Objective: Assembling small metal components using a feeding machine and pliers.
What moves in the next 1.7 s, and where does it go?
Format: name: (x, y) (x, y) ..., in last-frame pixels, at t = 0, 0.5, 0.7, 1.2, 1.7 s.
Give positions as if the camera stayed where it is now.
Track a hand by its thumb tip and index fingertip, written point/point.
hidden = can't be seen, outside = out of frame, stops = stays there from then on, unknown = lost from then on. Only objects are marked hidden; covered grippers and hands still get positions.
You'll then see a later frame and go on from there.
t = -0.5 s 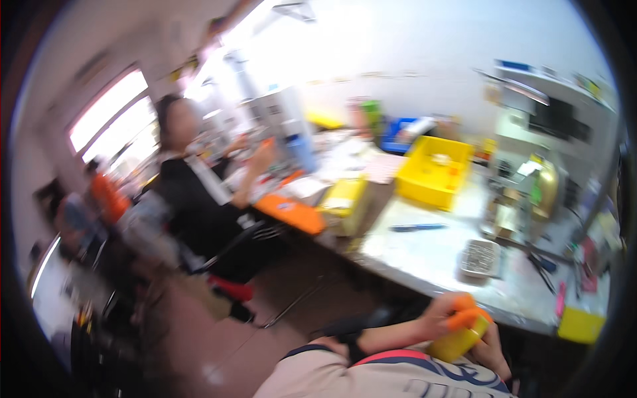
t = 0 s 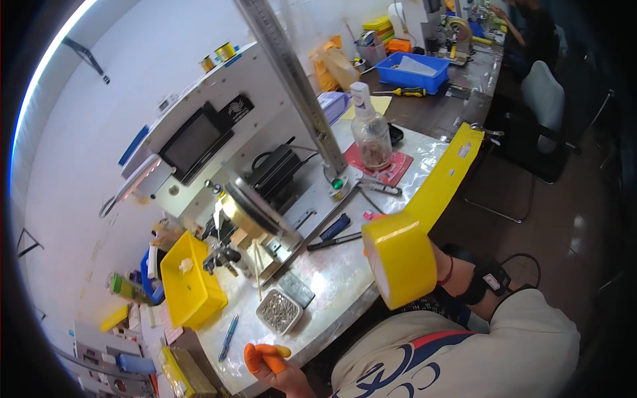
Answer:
roll of yellow tape: (399, 259) (405, 89) (396, 101) (380, 108) hidden
left hand: (262, 356)/(243, 348) (261, 347)/(246, 337) (264, 346)/(250, 338) (267, 349)/(257, 343) (196, 378)/(159, 392)
right hand: (381, 254)/(365, 233) (412, 94)/(413, 94) (404, 101)/(409, 102) (400, 102)/(399, 102) (441, 156)/(439, 144)

